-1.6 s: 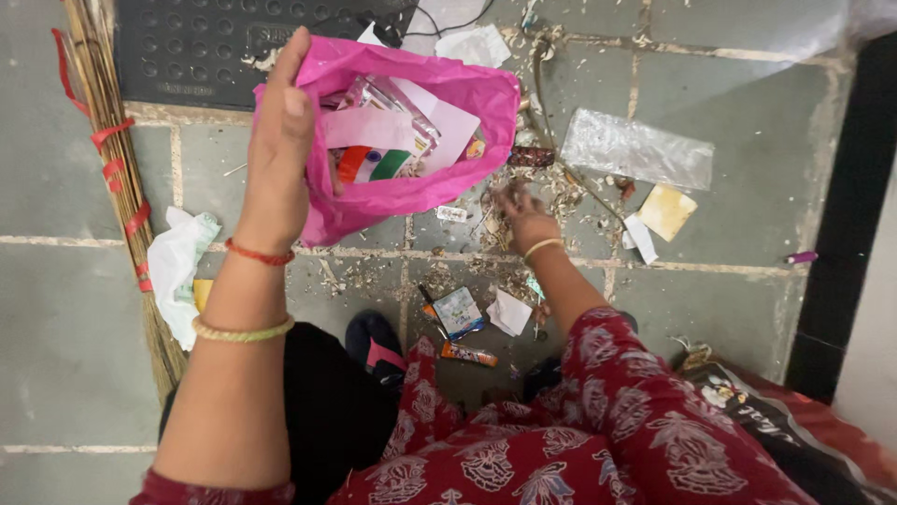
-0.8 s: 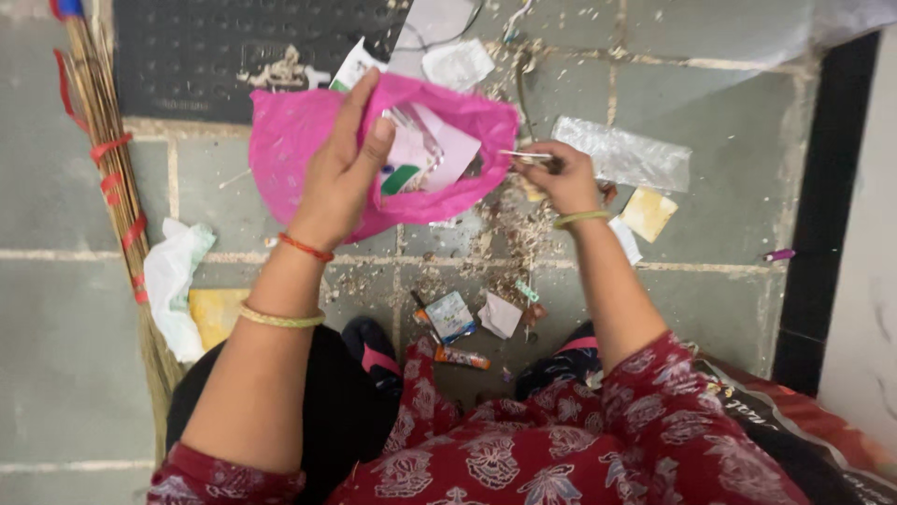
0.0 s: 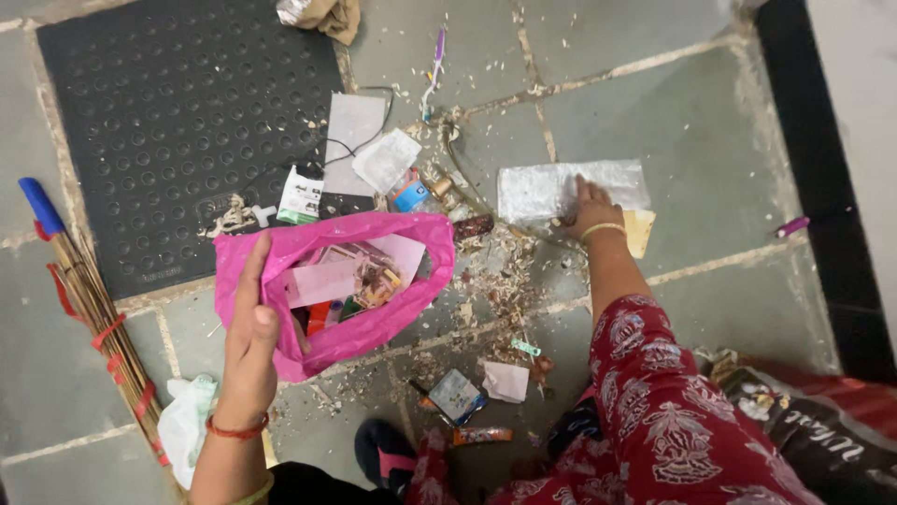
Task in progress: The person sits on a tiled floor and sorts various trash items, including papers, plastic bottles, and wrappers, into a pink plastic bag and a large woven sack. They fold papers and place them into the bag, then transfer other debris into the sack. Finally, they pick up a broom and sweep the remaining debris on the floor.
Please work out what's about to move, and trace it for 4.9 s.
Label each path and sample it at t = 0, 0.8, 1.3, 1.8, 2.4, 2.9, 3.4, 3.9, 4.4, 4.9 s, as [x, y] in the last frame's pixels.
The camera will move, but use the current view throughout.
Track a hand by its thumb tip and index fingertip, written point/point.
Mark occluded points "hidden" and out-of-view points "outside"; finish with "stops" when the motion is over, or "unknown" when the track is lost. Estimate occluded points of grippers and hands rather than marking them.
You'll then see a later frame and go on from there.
pink plastic bag: [336, 289] [355, 294] [367, 280] [355, 294] [267, 341] [288, 378] [138, 380] [152, 364] [171, 344] [161, 354]
clear plastic wrapper: [569, 189] [582, 203] [624, 217] [586, 221] [463, 192] [324, 282] [65, 448] hidden hidden hidden
pale yellow paper square: [636, 233] [593, 246] [591, 250] [564, 245] [434, 211] hidden hidden hidden hidden hidden
white paper strip: [609, 278] [604, 284] [655, 290] [562, 274] [397, 267] hidden hidden hidden hidden hidden
small plastic bottle with blue label: [411, 196] [411, 196] [411, 196] [411, 196] [411, 196] [411, 196] [411, 196] [411, 196] [402, 217] [412, 275]
dry plant stalk: [469, 189] [469, 189] [469, 189] [469, 189] [469, 189] [469, 189] [469, 189] [466, 184] [463, 178] [430, 201]
small tricolour paper flag: [331, 314] [362, 316] [377, 302] [371, 310] hidden hidden hidden hidden hidden hidden
left hand: [263, 310]/[261, 241] [336, 295]/[323, 242] [349, 292]/[339, 238] [352, 293]/[338, 239] [295, 293]/[305, 223] [127, 371]/[180, 272] outside [225, 324]/[199, 291] [258, 304]/[237, 277] [257, 298]/[237, 267]
right hand: [560, 228]/[582, 176] [607, 212]/[612, 206] [573, 289]/[614, 227] [571, 265]/[571, 243] [416, 252]/[416, 228] [306, 354]/[274, 328] [505, 239]/[523, 220] [427, 291]/[444, 257] [385, 226]/[431, 172] [436, 296]/[430, 249]

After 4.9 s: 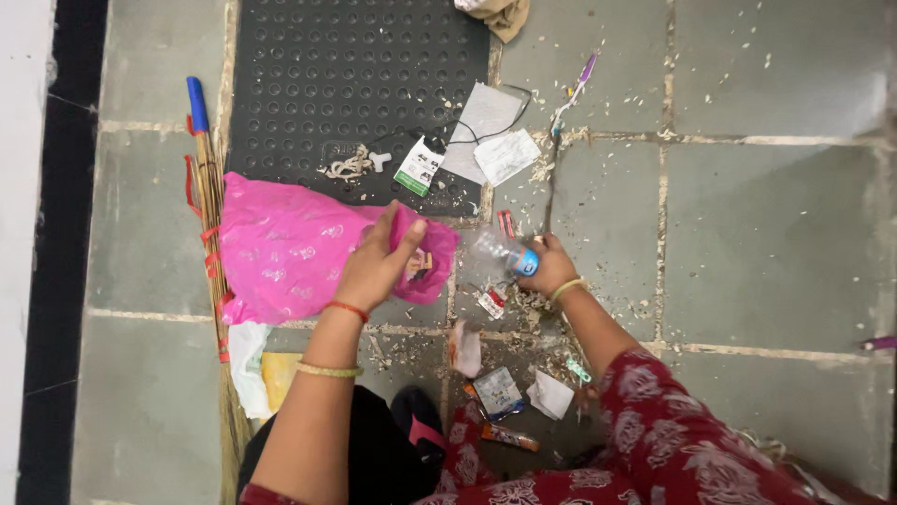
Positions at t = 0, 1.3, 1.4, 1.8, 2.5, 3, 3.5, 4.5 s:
pink plastic bag: [325, 252] [438, 274] [412, 282] [385, 271] [335, 269] [335, 275] [338, 271] [340, 295]
small plastic bottle with blue label: [507, 258] hidden hidden hidden hidden hidden hidden [345, 336]
crumpled white-green tissue: [248, 365] [248, 365] [248, 365] [272, 298] [303, 284] [288, 302] [294, 322] [246, 208]
yellow packet: [280, 377] [280, 377] [280, 377] [280, 377] [316, 324] [282, 356] [282, 359] [231, 275]
small white and blue tube: hidden [331, 377] [331, 377] [331, 377] [331, 377] [331, 377] [314, 370] hidden
left hand: [419, 229]/[390, 202] [371, 203]/[407, 156] [349, 195]/[373, 154] [262, 297]/[225, 280] [321, 326]/[315, 313] [303, 367]/[272, 350] [311, 354]/[272, 370] [297, 284]/[289, 265]
right hand: [520, 284]/[526, 241] [478, 256]/[474, 225] [428, 297]/[426, 250] [389, 257]/[378, 243] [341, 256]/[324, 247] [338, 255]/[327, 244] [340, 255]/[330, 244] [326, 249]/[320, 231]

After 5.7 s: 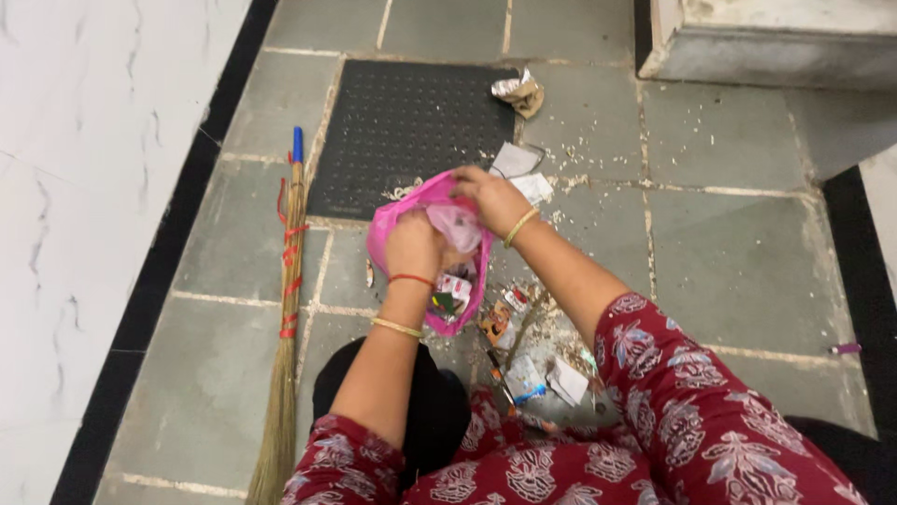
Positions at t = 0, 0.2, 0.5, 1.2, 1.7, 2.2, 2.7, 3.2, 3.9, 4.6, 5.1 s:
pink plastic bag: [437, 250] [448, 263] [454, 246] [452, 216] [439, 223] [439, 232] [441, 226] [437, 233] [435, 231] [440, 238] [435, 220]
small plastic bottle with blue label: [442, 286] [446, 293] [454, 280] [474, 251] hidden hidden hidden hidden [451, 242] hidden hidden
blue and white sachet: [526, 379] [526, 379] [526, 379] [526, 379] [526, 379] [526, 379] [526, 379] [526, 379] [526, 379] [530, 264] [570, 276]
long orange wrapper: hidden hidden [534, 265] [534, 265] [534, 265] [534, 265] [534, 265] [534, 265] [534, 265] [512, 269] [524, 273]
folded white paper: [568, 380] [568, 380] [568, 380] [558, 371] [551, 365] [603, 262] [603, 262] [603, 262] [581, 245] hidden hidden
left hand: [437, 232]/[422, 215] [445, 210]/[423, 184] [404, 184]/[400, 194] [416, 187]/[396, 202] [408, 189]/[391, 195] [412, 200]/[404, 199] [422, 203]/[413, 201] [417, 210]/[403, 223] [394, 191]/[384, 211] [407, 193]/[395, 211] [397, 170]/[389, 185]
right hand: [472, 208]/[452, 195] [470, 210]/[451, 201] [506, 223]/[508, 200] [517, 375]/[492, 368] [522, 386]/[508, 383] [492, 375]/[484, 369] [580, 341]/[593, 318] [540, 347]/[568, 338] [552, 262]/[590, 243] [534, 287]/[525, 272] [570, 286]/[570, 274]

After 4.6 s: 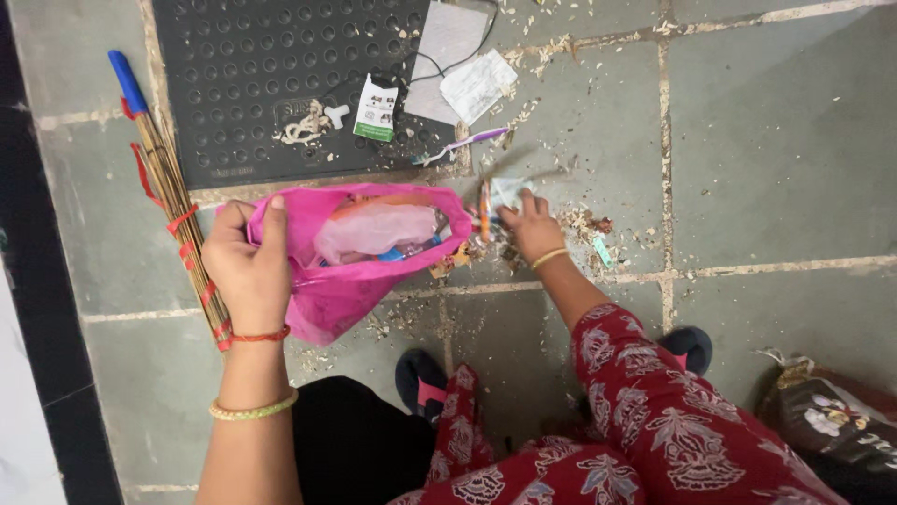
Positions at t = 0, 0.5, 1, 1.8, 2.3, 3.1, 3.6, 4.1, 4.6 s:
pink plastic bag: [350, 252] [335, 229] [342, 264] [389, 275] [386, 268] [320, 244] [266, 268] [285, 223] [283, 212]
small plastic bottle with blue label: hidden hidden hidden [432, 312] [393, 292] [323, 256] [290, 293] [322, 247] [322, 235]
blue and white sachet: [507, 196] [559, 205] [386, 236] hidden hidden hidden hidden hidden hidden
long orange wrapper: [485, 210] [503, 207] [523, 233] [523, 233] [523, 233] [523, 233] [523, 233] [455, 210] [440, 191]
purple toothbrush: [462, 143] [462, 143] [462, 143] [462, 143] [462, 143] [462, 143] [462, 143] [462, 143] [481, 145]
dry plant stalk: [508, 155] [508, 155] [508, 155] [508, 155] [508, 155] [508, 155] [508, 155] [508, 155] [525, 148]
orange wrapper with printed face: [451, 261] [451, 261] [451, 261] [451, 261] [451, 261] [451, 261] [451, 261] [461, 264] [465, 276]
left hand: [276, 203]/[268, 236] [243, 174]/[245, 196] [314, 188]/[318, 191] [293, 214]/[289, 226] [280, 199]/[275, 212] [232, 260]/[166, 212] [248, 298]/[149, 238] [266, 268]/[183, 187] [261, 254]/[164, 183]
right hand: [516, 226]/[503, 208] [563, 215]/[561, 200] [450, 218]/[428, 197] [373, 244]/[374, 213] [453, 278]/[479, 234] [395, 177]/[394, 162] [542, 235]/[588, 190] [476, 270]/[505, 202] [432, 225]/[435, 158]

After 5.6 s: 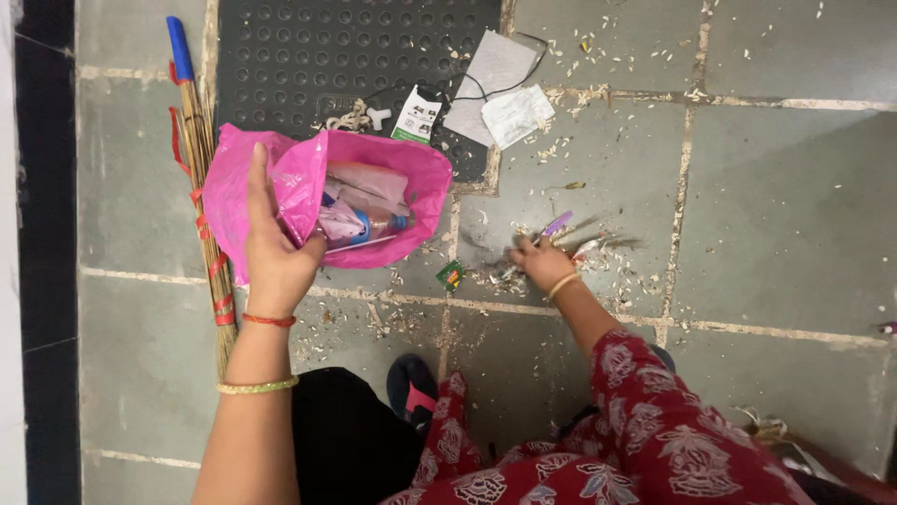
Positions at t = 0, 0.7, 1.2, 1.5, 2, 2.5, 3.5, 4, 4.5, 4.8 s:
pink plastic bag: [334, 199] [383, 262] [371, 329] [342, 315] [298, 355] [383, 352] [394, 366] [411, 342] [484, 288] [497, 273]
long orange wrapper: hidden hidden hidden [401, 242] [347, 335] [410, 338] hidden hidden hidden hidden
purple toothbrush: [555, 226] [561, 167] [505, 162] hidden hidden hidden hidden hidden hidden hidden
dry plant stalk: [589, 236] [621, 234] [577, 172] [530, 189] [428, 226] [446, 161] hidden hidden hidden hidden
orange wrapper with printed face: hidden hidden hidden [431, 230] [399, 260] [458, 260] [472, 251] hidden hidden hidden
left hand: [316, 234]/[256, 145] [398, 277]/[356, 175] [379, 329]/[300, 216] [332, 301]/[221, 211] [295, 340]/[175, 246] [340, 359]/[267, 242] [352, 375]/[307, 255] [369, 301]/[354, 234] [334, 285]/[328, 256] [376, 302]/[366, 272]
right hand: [539, 264]/[511, 249] [492, 228]/[491, 218] [426, 253]/[416, 222] [432, 244]/[425, 202] [481, 303]/[513, 201] [493, 266]/[509, 237] [438, 341]/[458, 289] [424, 296]/[433, 276] [632, 252]/[636, 232] [644, 241]/[651, 229]

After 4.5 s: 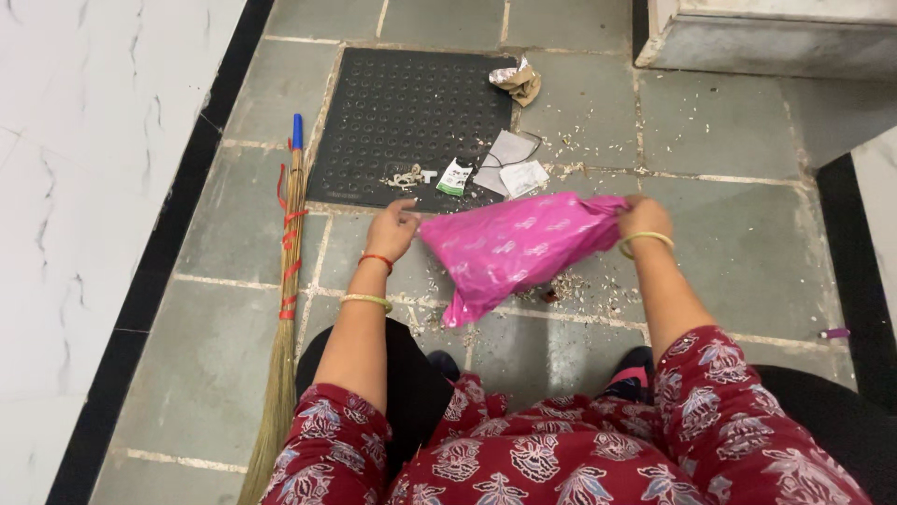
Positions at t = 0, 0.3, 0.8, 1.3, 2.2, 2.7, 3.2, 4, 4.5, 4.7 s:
pink plastic bag: [516, 252] [523, 251] [524, 246] [522, 250] [629, 223] [657, 243] [728, 192] [635, 206] [626, 222] [614, 252]
left hand: [418, 219]/[413, 204] [437, 250]/[429, 234] [466, 292]/[463, 291] [485, 288]/[481, 282] [598, 182]/[610, 173] [617, 121]/[632, 110] [676, 80]/[701, 63] [548, 72]/[573, 54] [515, 120]/[524, 64] [537, 112]/[554, 76]
right hand: [622, 211]/[622, 202] [629, 214]/[632, 210] [613, 243]/[615, 212] [608, 244]/[634, 211] [699, 174]/[747, 131] [835, 157]/[832, 136] outside [854, 122]/[858, 108] [795, 106]/[799, 88] [689, 114]/[701, 76]

